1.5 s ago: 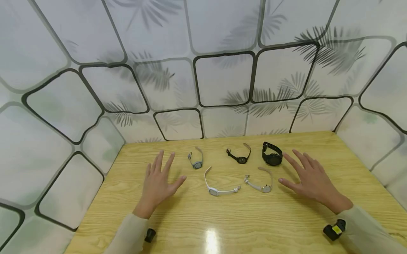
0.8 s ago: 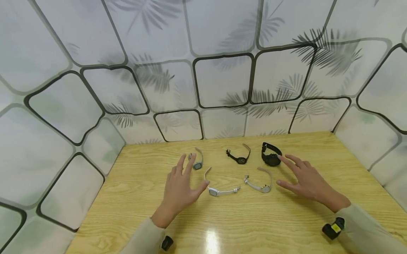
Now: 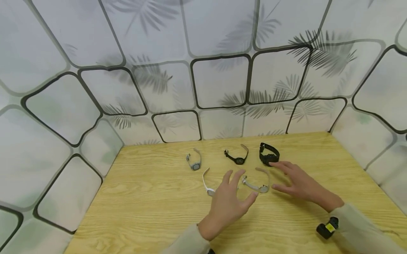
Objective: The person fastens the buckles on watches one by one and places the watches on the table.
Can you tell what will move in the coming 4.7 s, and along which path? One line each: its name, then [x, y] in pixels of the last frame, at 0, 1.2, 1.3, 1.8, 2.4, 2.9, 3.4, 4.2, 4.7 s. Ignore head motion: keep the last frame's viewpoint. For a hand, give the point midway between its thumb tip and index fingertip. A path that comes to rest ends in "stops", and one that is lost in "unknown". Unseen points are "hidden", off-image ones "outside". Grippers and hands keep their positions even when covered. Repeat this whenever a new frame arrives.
white-strap watch with round face: [261, 188] [261, 188] [261, 188] [263, 188] [263, 188] [263, 188] [262, 183] [260, 178] [259, 181]
left hand: [250, 181] [259, 186] [259, 185] [260, 188] [259, 188] [258, 188] [260, 184] [259, 173] [255, 170]
right hand: [270, 174] [266, 181] [265, 181] [265, 181] [265, 182] [265, 182] [266, 176] [266, 170] [265, 171]

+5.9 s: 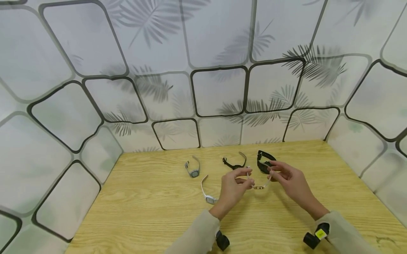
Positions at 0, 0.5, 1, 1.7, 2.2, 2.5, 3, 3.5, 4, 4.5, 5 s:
white-strap watch with round face: [259, 187] [254, 188] [254, 191] [253, 187] [252, 187] [251, 187] [250, 188] stops
left hand: [253, 174] [247, 172] [243, 173] [243, 169] [247, 172] [248, 173] [249, 175] [248, 174] [250, 175] stops
right hand: [269, 167] [267, 171] [265, 172] [264, 173] [263, 171] [260, 173] [254, 176] [254, 177] stops

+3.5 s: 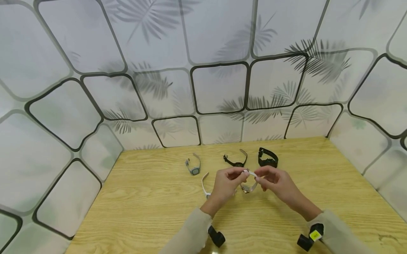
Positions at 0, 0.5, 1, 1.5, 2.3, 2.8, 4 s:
white-strap watch with round face: [248, 187] [248, 188] [249, 188] [248, 186] [242, 174] [243, 175] [248, 184]
right hand: [255, 176] [254, 178] [254, 178] [254, 177] [247, 171] [249, 167] [255, 168]

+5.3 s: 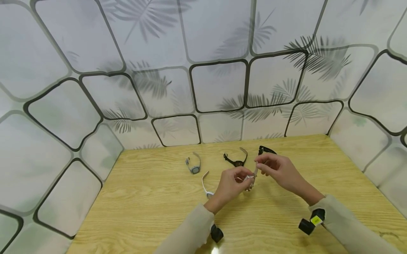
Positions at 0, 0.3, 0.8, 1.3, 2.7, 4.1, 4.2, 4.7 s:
right hand: [257, 164] [256, 163] [254, 165] [255, 163] [254, 166] [251, 171] stops

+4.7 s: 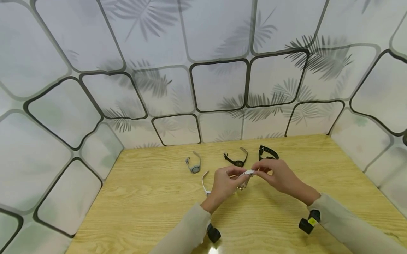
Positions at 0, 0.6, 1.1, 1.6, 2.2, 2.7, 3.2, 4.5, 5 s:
white-strap watch with round face: [246, 178] [246, 178] [246, 179] [247, 180] [249, 182] [247, 185] [248, 185] [260, 176] [263, 178]
left hand: [248, 173] [248, 173] [248, 173] [249, 172] [250, 173] [248, 173] [248, 172] [257, 172] [260, 175]
right hand: [253, 172] [251, 174] [250, 172] [250, 173] [251, 173] [252, 173] [250, 173] [259, 173] [263, 175]

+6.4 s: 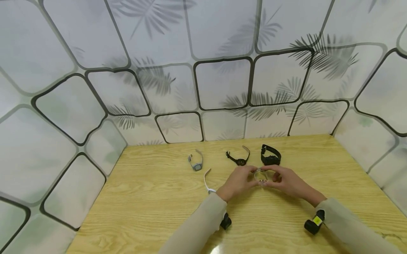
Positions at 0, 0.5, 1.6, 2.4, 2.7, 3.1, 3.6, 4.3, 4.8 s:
left hand: [259, 175] [258, 175] [257, 174] [227, 170] [218, 171] [211, 173] [207, 174] [210, 179] [213, 182]
right hand: [261, 176] [260, 175] [261, 174] [249, 174] [243, 178] [239, 181] [232, 186] [228, 190] [227, 186]

